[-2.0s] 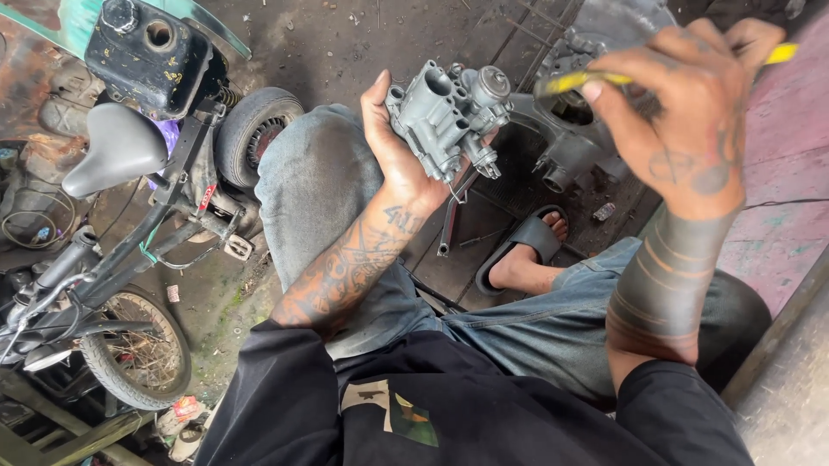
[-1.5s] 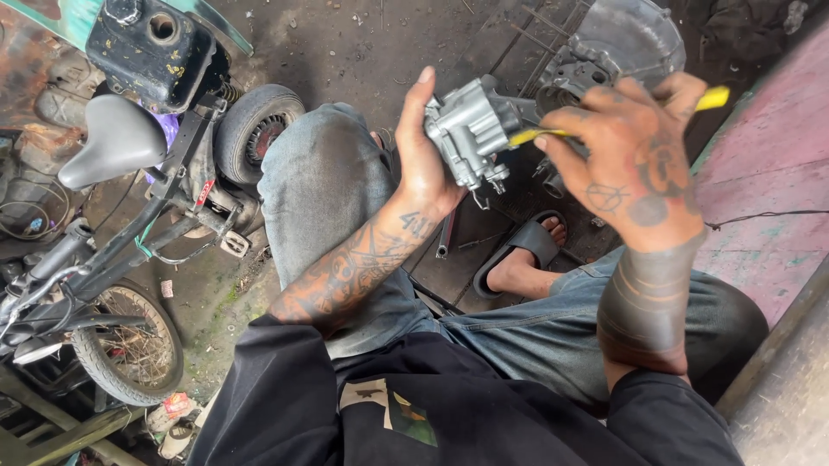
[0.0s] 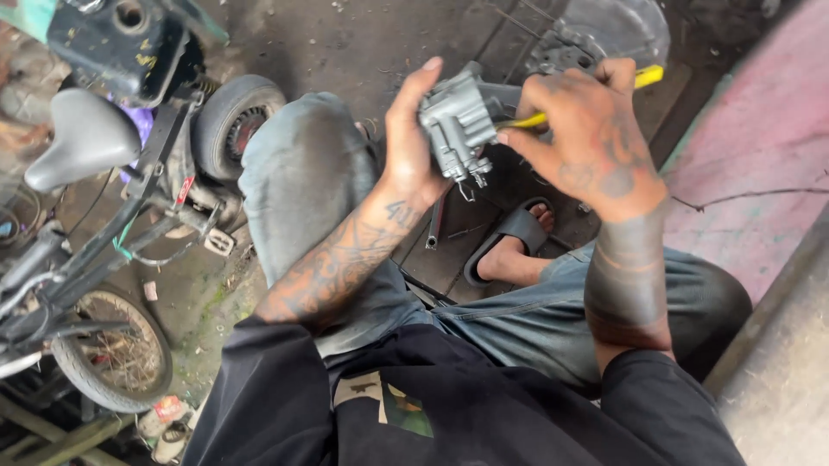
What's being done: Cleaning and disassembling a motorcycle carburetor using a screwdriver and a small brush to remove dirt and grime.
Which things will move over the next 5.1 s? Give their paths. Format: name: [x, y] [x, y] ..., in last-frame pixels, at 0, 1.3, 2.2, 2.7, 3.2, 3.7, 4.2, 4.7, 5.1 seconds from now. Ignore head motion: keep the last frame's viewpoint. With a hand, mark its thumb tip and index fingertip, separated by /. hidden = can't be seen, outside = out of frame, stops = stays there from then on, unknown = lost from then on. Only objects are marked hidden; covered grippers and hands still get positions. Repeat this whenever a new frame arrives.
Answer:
small yellow brush: [573, 106] [591, 91] [549, 131] [561, 121] [560, 119] [562, 120] [559, 126] [558, 123] [553, 133]
left hand: [424, 68]/[474, 79] [412, 79]/[452, 88] [423, 84]/[464, 99] [422, 81]/[463, 97] [428, 82]/[469, 98] [441, 93]/[458, 97] [441, 96]/[455, 99] [424, 89]/[448, 98] [427, 91]/[468, 106]
right hand: [499, 138]/[528, 122] [527, 104]/[559, 96] [491, 163]/[509, 156] [496, 148]/[522, 138] [497, 147]/[523, 139] [501, 149]/[524, 141] [498, 153]/[520, 148] [498, 144]/[518, 134] [498, 156]/[514, 144]

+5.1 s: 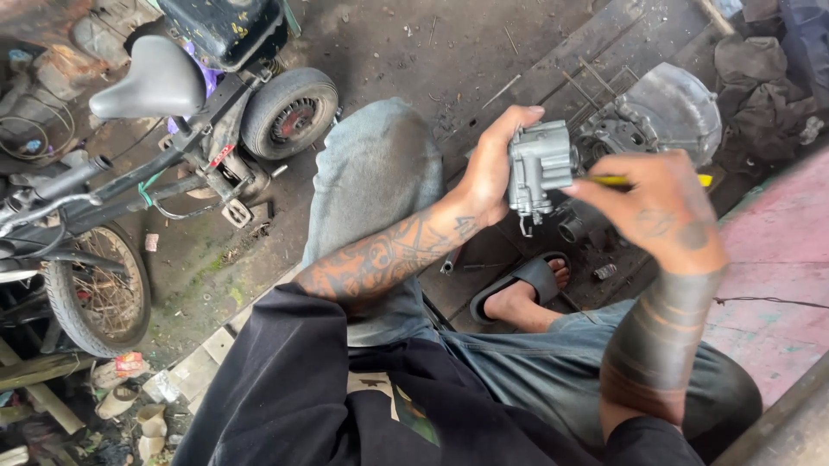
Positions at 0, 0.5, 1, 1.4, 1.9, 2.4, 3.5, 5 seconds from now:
silver metal carburetor: [541, 167] [543, 168] [530, 145] [531, 147] [551, 175] [551, 191] [551, 201] [540, 218]
small yellow brush: [635, 181] [633, 184] [721, 153] [694, 157] [701, 155] [660, 162] [659, 173] [735, 155]
left hand: [527, 112]/[555, 137] [530, 115]/[559, 143] [502, 93]/[527, 101] [500, 92]/[538, 104] [534, 133]/[570, 126] [548, 130]/[588, 151] [543, 145]/[573, 163] [518, 188]/[579, 185]
right hand: [575, 189]/[592, 182] [575, 195]/[587, 187] [655, 140]/[673, 142] [649, 152]/[647, 149] [648, 136]/[673, 154] [617, 168]/[626, 188] [617, 166]/[631, 182] [754, 169]/[730, 148]

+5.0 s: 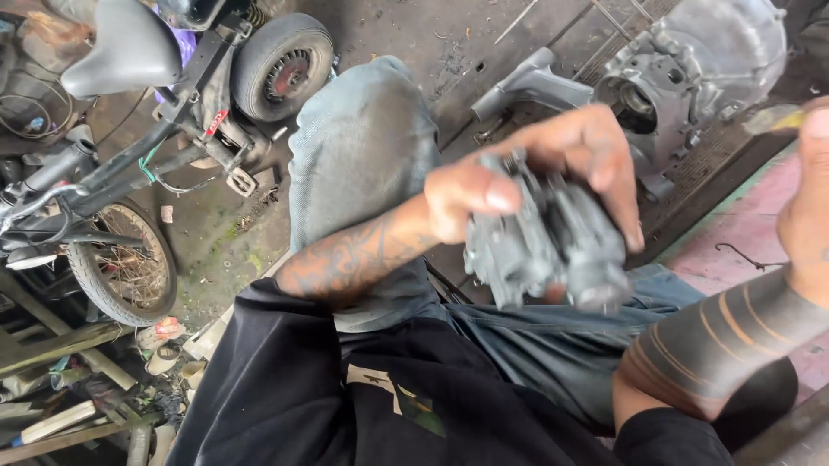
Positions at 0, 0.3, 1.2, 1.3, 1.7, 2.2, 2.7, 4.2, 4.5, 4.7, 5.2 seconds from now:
silver metal carburetor: [541, 236] [547, 212] [558, 179] [552, 175] [550, 171] [538, 147] [540, 155] [542, 174] [543, 168] [545, 167] [540, 126]
small yellow brush: [800, 119] [769, 169] [725, 142] [727, 142] [733, 157] [689, 153] [672, 176] [743, 133] [751, 130] [723, 128] [760, 120]
left hand: [512, 205]/[591, 190] [499, 148]/[582, 143] [541, 113]/[596, 125] [536, 106]/[595, 116] [529, 111]/[581, 107] [522, 100]/[549, 74] [525, 137]/[567, 76] [529, 108]/[585, 109] [521, 97]/[583, 102] [523, 101]/[583, 100] [493, 74]/[538, 72]
right hand: [825, 136]/[795, 109] [709, 161]/[725, 151] [632, 143]/[671, 150] [633, 132]/[671, 146] [619, 143]/[678, 156] [601, 134]/[630, 142] [610, 163]/[641, 172] [645, 134]/[683, 140] [656, 127]/[686, 136] [650, 122]/[669, 123] [677, 118]/[710, 113]

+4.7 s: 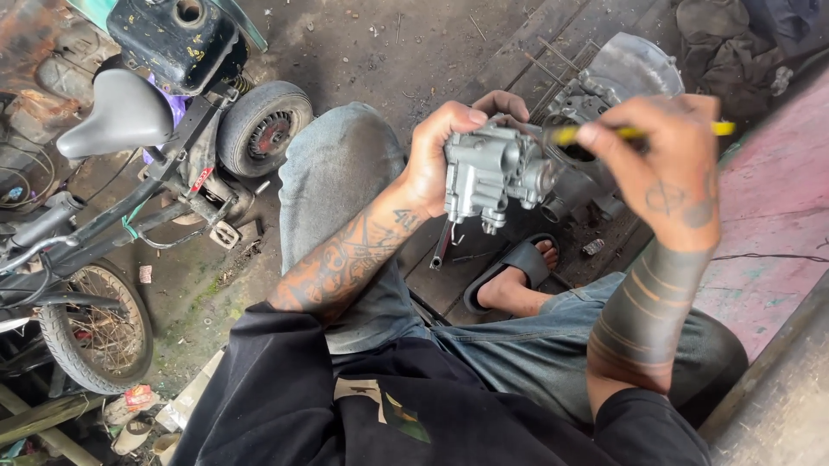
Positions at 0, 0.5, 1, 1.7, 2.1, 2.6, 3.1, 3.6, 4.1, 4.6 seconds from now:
silver metal carburetor: [495, 173] [489, 143] [487, 132] [462, 113] [448, 105] [453, 107] [446, 108] [448, 104] [452, 107] [456, 105]
small yellow brush: [635, 132] [660, 123] [618, 124] [593, 125] [621, 114] [565, 141] [579, 130] [586, 130] [581, 137] [602, 139]
left hand: [469, 118]/[519, 115] [444, 101]/[482, 98] [440, 101]/[477, 103] [410, 93]/[446, 86] [395, 91]/[435, 72] [398, 84]/[413, 91] [388, 79]/[406, 93] [389, 98]/[420, 82] [396, 98]/[429, 77] [406, 91]/[435, 75]
right hand: [578, 132]/[593, 132] [598, 127]/[622, 121] [558, 133]/[579, 126] [540, 135]/[561, 128] [556, 109]/[580, 109] [514, 140]/[536, 145] [532, 122]/[554, 129] [528, 129]/[553, 133] [526, 129]/[554, 135] [557, 136]/[580, 138]

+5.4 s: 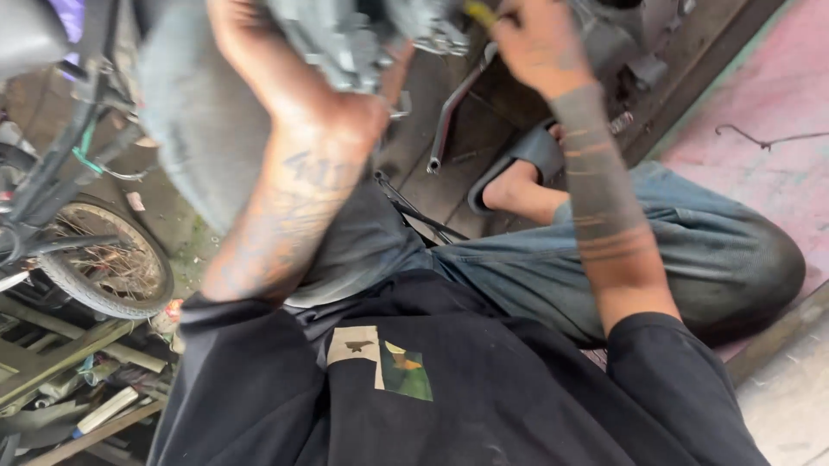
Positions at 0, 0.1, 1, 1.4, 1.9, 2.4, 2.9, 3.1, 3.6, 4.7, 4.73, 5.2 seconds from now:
silver metal carburetor: [367, 28] [362, 32] [327, 57] [340, 13] [352, 9] [411, 26] [423, 27] [421, 29] [429, 35] [432, 39] stops
small yellow brush: [499, 22] [458, 56] [438, 164] [460, 168] stops
blue-handled screwdriver: [487, 149] [487, 149] [487, 149] [434, 227] outside [605, 98] [626, 90] [621, 91] [632, 101] [632, 100] [632, 100] [628, 116]
right hand: [493, 23]/[502, 9] [468, 67]/[471, 61] [446, 194]/[447, 189] [435, 228]/[438, 226] [537, 37]/[532, 33] [554, 92]/[573, 70] [564, 83]/[577, 65] [557, 85]/[571, 68] [569, 94]/[582, 72] [572, 99]/[577, 75] [574, 99]/[576, 75] [566, 115]/[588, 84]

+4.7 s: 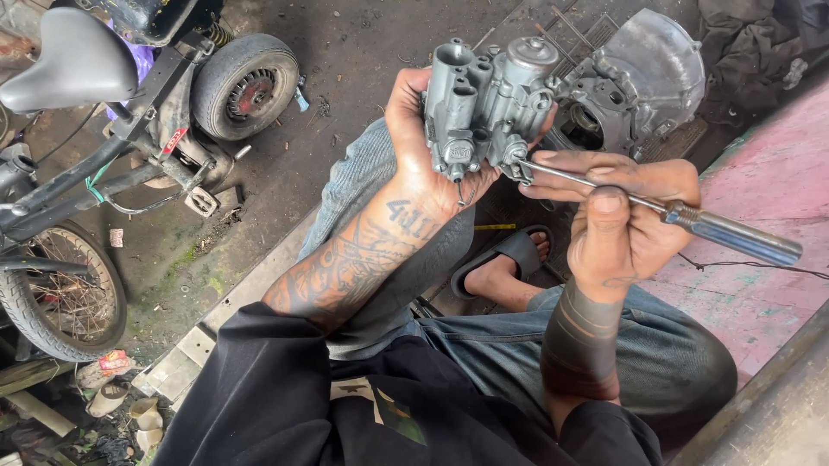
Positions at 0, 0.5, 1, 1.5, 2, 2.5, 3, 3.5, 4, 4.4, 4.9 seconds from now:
blue-handled screwdriver: [661, 208] [654, 222] [635, 239] [647, 234] [622, 227] [664, 223] [663, 199] [649, 216] [644, 230] [623, 224] [632, 227]
left hand: [430, 73]/[513, 60] [429, 76]/[512, 62] [436, 75]/[520, 62] [440, 77]/[524, 65] [437, 75]/[525, 62] [437, 73]/[518, 64] [442, 73]/[501, 70] [442, 70]/[497, 64] [437, 75]/[524, 63] [432, 75]/[518, 59] [432, 78]/[517, 61]
right hand: [605, 194]/[613, 171] [596, 206]/[623, 182] [578, 207]/[600, 204] [590, 212]/[602, 198] [570, 203]/[585, 191] [606, 211]/[628, 189] [599, 204]/[605, 182] [585, 211]/[603, 192] [591, 211]/[618, 196] [577, 202]/[588, 182] [580, 206]/[613, 190]

